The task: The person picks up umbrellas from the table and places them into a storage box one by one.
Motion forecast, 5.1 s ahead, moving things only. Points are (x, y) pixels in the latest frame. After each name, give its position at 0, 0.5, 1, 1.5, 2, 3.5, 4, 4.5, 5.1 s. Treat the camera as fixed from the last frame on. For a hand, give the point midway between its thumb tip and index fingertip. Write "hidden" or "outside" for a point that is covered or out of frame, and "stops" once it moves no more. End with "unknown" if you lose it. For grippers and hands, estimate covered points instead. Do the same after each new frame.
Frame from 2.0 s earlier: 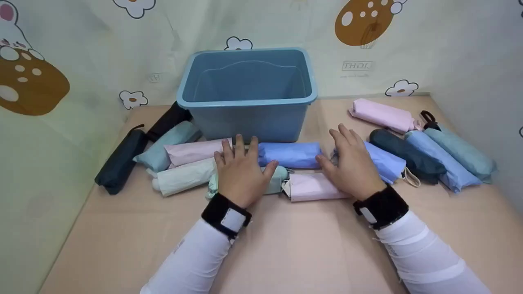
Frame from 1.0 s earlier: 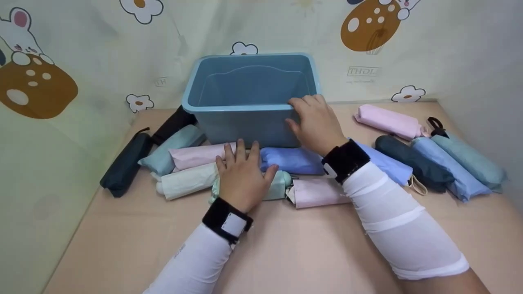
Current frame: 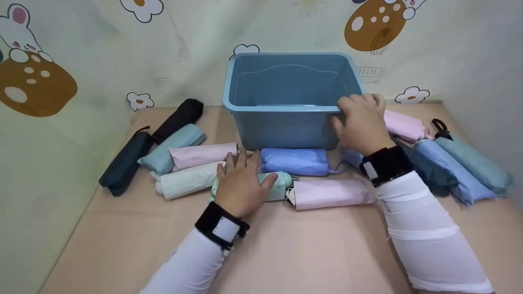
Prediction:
dark teal folded umbrella: (126, 163) (126, 163) (126, 163) (126, 163) (126, 163) (122, 139) (180, 81) (265, 65) (269, 81)
left hand: (264, 165) (256, 174) (188, 152) (189, 170) (182, 171) (119, 147) (173, 83) (254, 65) (257, 89)

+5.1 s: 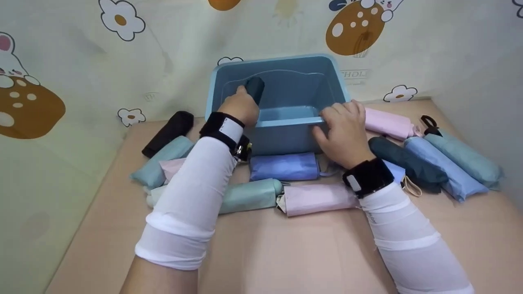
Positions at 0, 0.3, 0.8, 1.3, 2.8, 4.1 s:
dark teal folded umbrella: (253, 91) (250, 99) (257, 115) (267, 114) stops
black folded umbrella: (169, 134) (169, 134) (169, 134) (169, 134) (177, 125) hidden
left hand: (242, 100) (240, 103) (240, 103) (239, 97) (180, 126) unknown

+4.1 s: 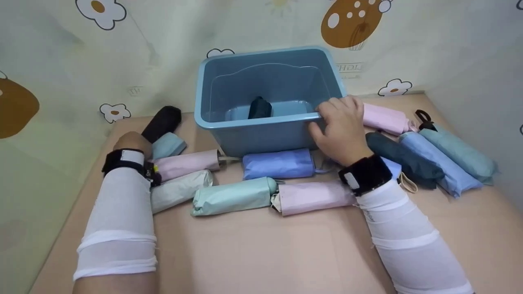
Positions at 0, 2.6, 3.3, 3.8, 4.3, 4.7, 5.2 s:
black folded umbrella: hidden (127, 117) (146, 82) (189, 80) (220, 89) (228, 91) (236, 92)

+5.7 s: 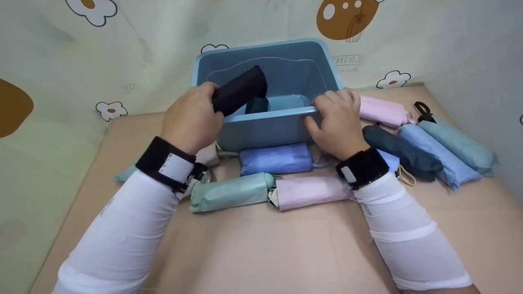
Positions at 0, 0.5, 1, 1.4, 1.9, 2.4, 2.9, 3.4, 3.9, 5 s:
black folded umbrella: (235, 93) (239, 101) (242, 102) (244, 102) (245, 103) (259, 108) stops
left hand: (216, 105) (222, 105) (230, 99) (232, 99) (232, 99) (235, 102) (235, 102) (235, 103) (229, 118) (209, 163)

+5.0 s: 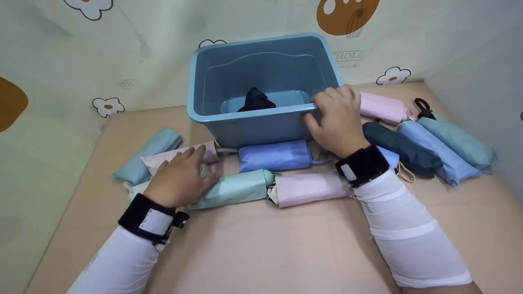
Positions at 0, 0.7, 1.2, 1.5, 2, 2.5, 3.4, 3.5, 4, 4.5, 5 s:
mint green folded umbrella: (232, 189) (232, 189) (232, 189) (232, 189) (232, 189) (235, 188) (235, 180) (235, 178) (243, 141) (243, 101) (256, 75)
left hand: (208, 160) (220, 178) (226, 188) (227, 191) (226, 191) (228, 190) (225, 181) (226, 179) (231, 150) (231, 106) (245, 69)

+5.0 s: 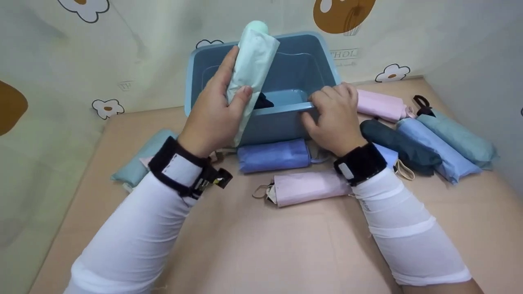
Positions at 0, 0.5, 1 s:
mint green folded umbrella: (249, 75) (245, 72) (237, 68)
left hand: (241, 69) (235, 57) (226, 57)

